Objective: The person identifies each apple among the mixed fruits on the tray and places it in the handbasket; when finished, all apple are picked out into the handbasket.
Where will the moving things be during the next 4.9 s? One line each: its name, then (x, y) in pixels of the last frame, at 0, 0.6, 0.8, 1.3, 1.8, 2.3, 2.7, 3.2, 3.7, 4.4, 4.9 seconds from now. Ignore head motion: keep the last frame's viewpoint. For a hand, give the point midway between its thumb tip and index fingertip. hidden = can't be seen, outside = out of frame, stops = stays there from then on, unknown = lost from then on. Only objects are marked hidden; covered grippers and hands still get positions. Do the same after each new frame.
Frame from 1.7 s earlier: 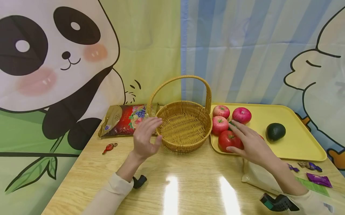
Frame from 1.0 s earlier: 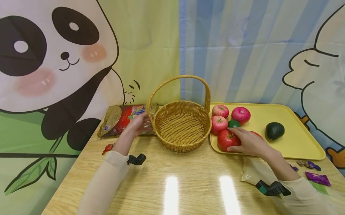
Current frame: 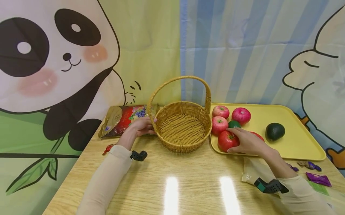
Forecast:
red apple: (229, 141) (231, 137) (231, 135) (212, 126) (187, 126) (174, 132) (173, 133) stops
right hand: (226, 141) (229, 137) (229, 135) (210, 126) (184, 126) (171, 131) stops

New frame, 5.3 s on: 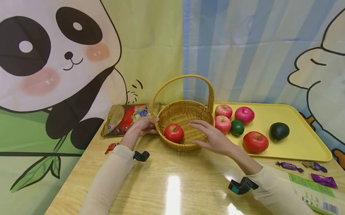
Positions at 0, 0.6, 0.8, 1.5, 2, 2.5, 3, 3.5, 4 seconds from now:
red apple: (256, 143) (256, 143) (256, 143) (256, 143) (256, 143) (251, 131) (215, 124) (195, 126) (194, 129)
right hand: (190, 134) (250, 139) (255, 141) (256, 142) (257, 142) (250, 133) (215, 125) (194, 126) (192, 129)

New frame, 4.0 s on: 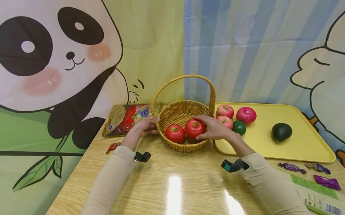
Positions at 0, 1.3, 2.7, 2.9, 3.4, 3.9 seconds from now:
right hand: (193, 129) (194, 132) (193, 131) (193, 130) (216, 119) (224, 123)

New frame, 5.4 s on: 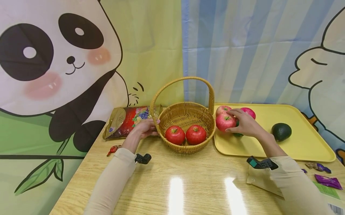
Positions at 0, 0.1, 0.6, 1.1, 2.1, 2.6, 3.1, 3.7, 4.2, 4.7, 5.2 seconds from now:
pale pink apple: (226, 122) (227, 120) (219, 115) (196, 114) (175, 117) (172, 119) (171, 119) stops
right hand: (226, 122) (227, 120) (220, 115) (195, 114) (173, 116) (170, 117) (170, 118) (170, 118) (172, 116) (177, 115) (196, 119)

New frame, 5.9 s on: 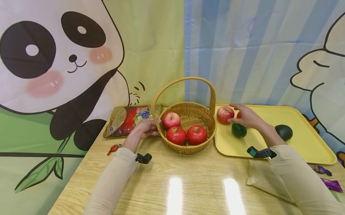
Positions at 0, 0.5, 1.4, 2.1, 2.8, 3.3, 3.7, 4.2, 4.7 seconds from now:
streaked pink apple: (225, 115) (225, 115) (225, 115) (225, 110) (230, 110) (219, 114) (203, 118) (195, 114) (189, 115)
right hand: (228, 113) (226, 111) (224, 113) (224, 110) (229, 111) (217, 115) (201, 117) (193, 114) (187, 114)

